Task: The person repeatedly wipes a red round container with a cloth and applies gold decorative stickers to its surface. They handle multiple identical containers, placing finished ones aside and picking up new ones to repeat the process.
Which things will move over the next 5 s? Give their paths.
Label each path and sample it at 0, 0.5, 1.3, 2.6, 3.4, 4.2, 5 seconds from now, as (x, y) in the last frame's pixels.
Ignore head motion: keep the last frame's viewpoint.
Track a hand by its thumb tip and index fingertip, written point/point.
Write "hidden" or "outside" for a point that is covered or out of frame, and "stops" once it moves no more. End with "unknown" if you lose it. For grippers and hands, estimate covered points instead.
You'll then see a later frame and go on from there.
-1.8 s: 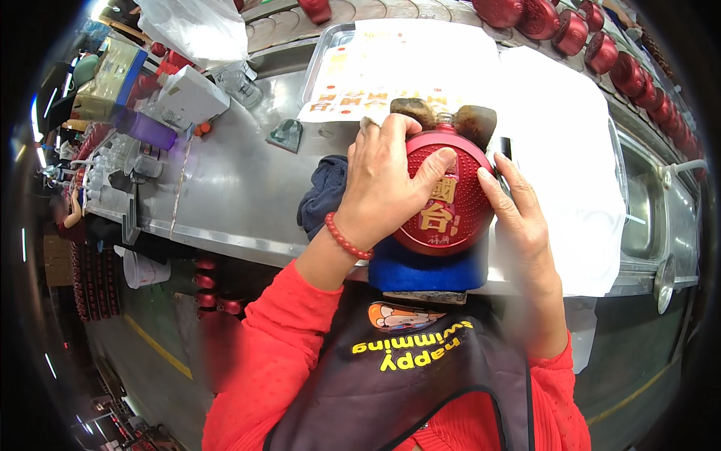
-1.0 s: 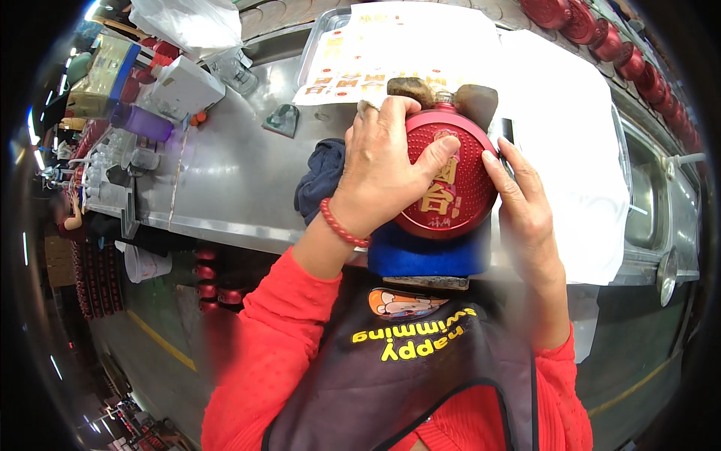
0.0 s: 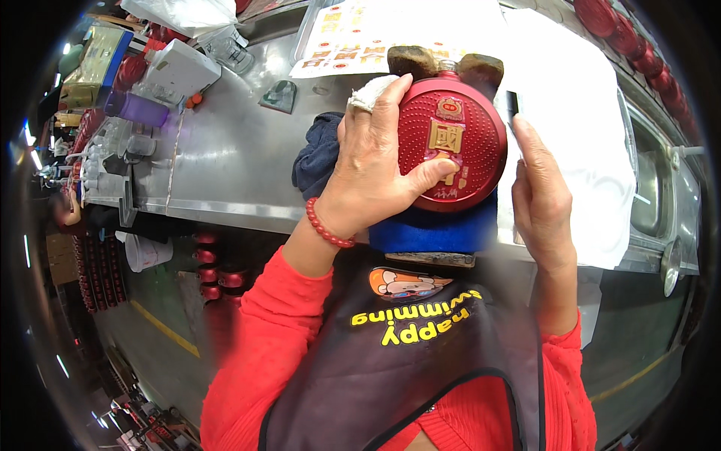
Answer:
green plastic scraper card: (524, 145) (538, 152) (523, 147) (521, 218) (563, 99) hidden hidden
white paper cover sheet: (568, 136) (568, 136) (568, 136) (568, 136) (568, 136) (568, 136) (576, 182)
left hand: (450, 169)/(403, 78) (442, 150)/(400, 81) (448, 107)/(407, 81) (455, 209)/(474, 165) (414, 211)/(367, 149) (402, 224)/(350, 160) (525, 243)/(534, 230)
right hand: (525, 165)/(514, 120) (536, 151)/(550, 119) (520, 143)/(528, 117) (507, 224)/(506, 211) (568, 110)/(553, 85) (572, 54)/(570, 51) (598, 252)/(603, 236)

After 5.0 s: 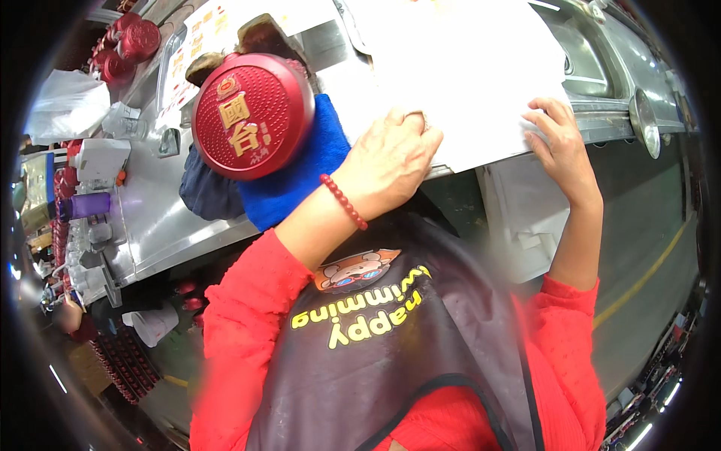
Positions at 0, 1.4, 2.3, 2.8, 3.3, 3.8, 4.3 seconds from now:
white paper cover sheet: (467, 73) (475, 80) (477, 72) (472, 22) outside outside outside
left hand: (425, 161)/(424, 143) (429, 156)/(426, 154) (426, 153)/(423, 147) (396, 4)/outside outside outside unknown
right hand: (534, 135)/(530, 115) (532, 165)/(534, 150) (482, 182)/(465, 167) (535, 158)/(538, 139) (539, 157)/(542, 139) (538, 156)/(540, 136) (539, 114)/(545, 84)

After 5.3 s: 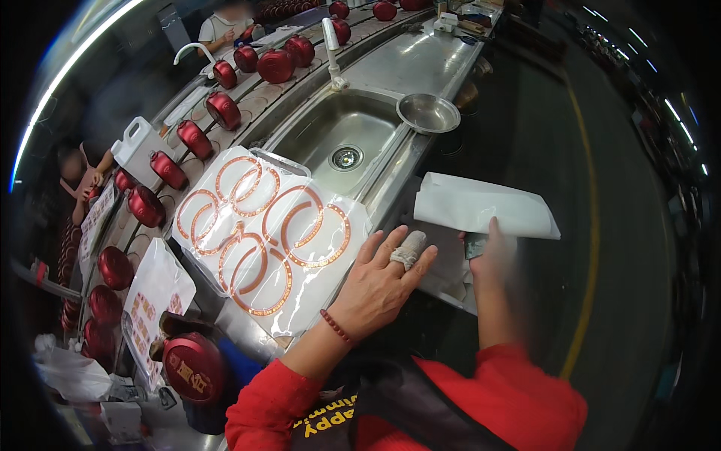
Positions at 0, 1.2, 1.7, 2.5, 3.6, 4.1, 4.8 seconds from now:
green plastic scraper card: (474, 245) hidden hidden hidden hidden (188, 322) (189, 318)
gold ring-shaped sticker: (198, 216) (208, 205) (203, 207) (242, 210) (179, 375) (182, 369) (186, 369)
left hand: (409, 277)/(434, 249) (209, 414)/(196, 397) (210, 413)/(197, 396) (215, 397)/(191, 383) (169, 363)/(172, 366) (173, 352)/(174, 359) (175, 352)/(174, 359)
right hand: (491, 222)/(484, 217) (213, 181)/(209, 175) (207, 177)/(208, 168) (252, 183)/(257, 174) (178, 341)/(184, 331) (183, 330)/(184, 324) (205, 339)/(180, 338)

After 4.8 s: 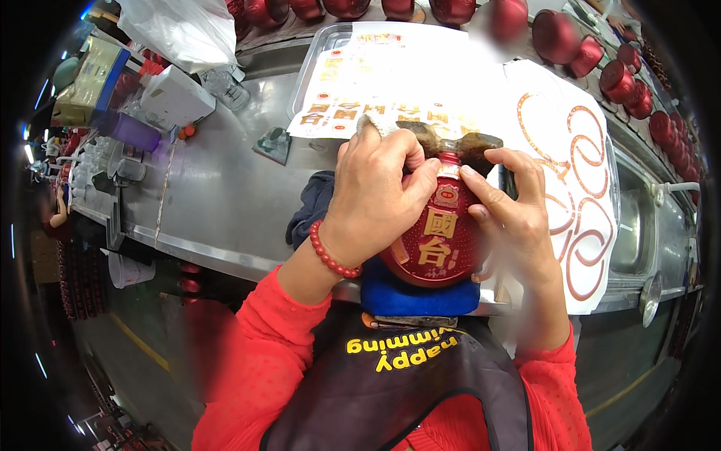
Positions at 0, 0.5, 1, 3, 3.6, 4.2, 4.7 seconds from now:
green plastic scraper card: (508, 184) (506, 186) (506, 188) (493, 179) (487, 178) stops
left hand: (431, 167)/(412, 166) (430, 166)/(411, 166) (431, 166)/(413, 166) (396, 218)/(401, 168) (384, 209)/(400, 161) (399, 244)/(394, 168) (390, 238)/(387, 166)
right hand: (477, 208)/(466, 173) (469, 208)/(463, 171) (468, 208)/(466, 173) (467, 204)/(453, 165) (461, 209)/(446, 166) (461, 205)/(445, 166) (461, 203)/(443, 164)

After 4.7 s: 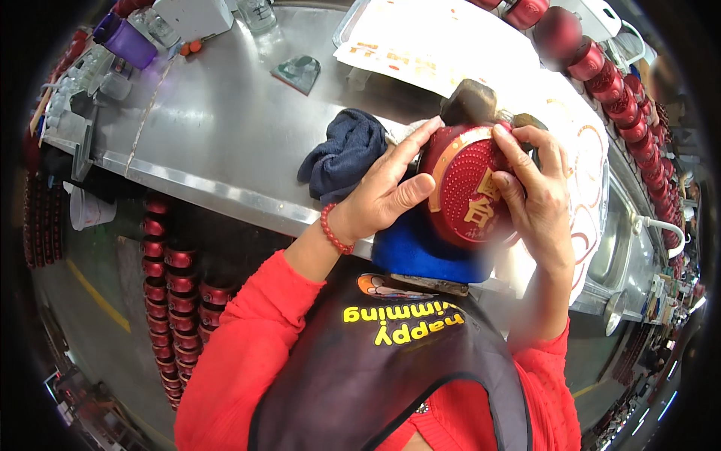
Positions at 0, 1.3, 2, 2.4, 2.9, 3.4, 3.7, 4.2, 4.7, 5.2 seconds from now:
green plastic scraper card: (532, 158) (537, 160) (534, 159) (537, 179) (540, 201) (526, 227) hidden hidden hidden (530, 224)
gold ring-shaped sticker: (473, 183) (476, 182) (474, 182) (490, 179) (483, 187) (485, 192) (482, 191) (482, 187) (493, 193) (484, 189)
left hand: (438, 190)/(431, 120) (437, 213)/(415, 134) (431, 201)/(412, 133) (470, 220)/(473, 144) (506, 193)/(509, 141) (504, 215)/(519, 162) (503, 215)/(518, 166) (502, 238)/(521, 191) (504, 233)/(525, 180) (503, 220)/(519, 167)
right hand: (499, 174)/(497, 133) (505, 177)/(509, 131) (501, 175)/(504, 132) (517, 189)/(531, 147) (507, 209)/(516, 176) (502, 233)/(506, 227) (489, 241)/(494, 238) (475, 256)/(486, 246) (507, 247)/(520, 220) (508, 229)/(518, 198)

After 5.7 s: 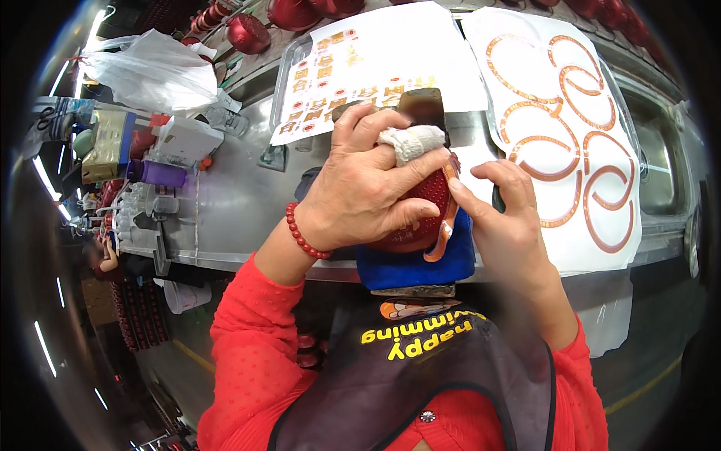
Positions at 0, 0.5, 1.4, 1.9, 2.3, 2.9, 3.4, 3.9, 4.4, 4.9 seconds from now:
green plastic scraper card: (498, 198) (498, 186) (485, 227) hidden hidden hidden hidden hidden hidden hidden
left hand: (439, 214)/(446, 156) (442, 288)/(434, 264) (408, 249)/(404, 252) (418, 244)/(411, 243) (409, 254)/(403, 254) (395, 258)/(391, 261) (379, 248)/(369, 252) (376, 247)/(370, 246) (375, 239)/(366, 238) (377, 236)/(368, 236)
right hand: (481, 211)/(456, 184) (485, 204)/(460, 169) (475, 239)/(447, 203) (470, 254)/(441, 218) (474, 251)/(446, 214) (476, 233)/(446, 195) (466, 257)/(433, 225) (473, 256)/(443, 220) stops

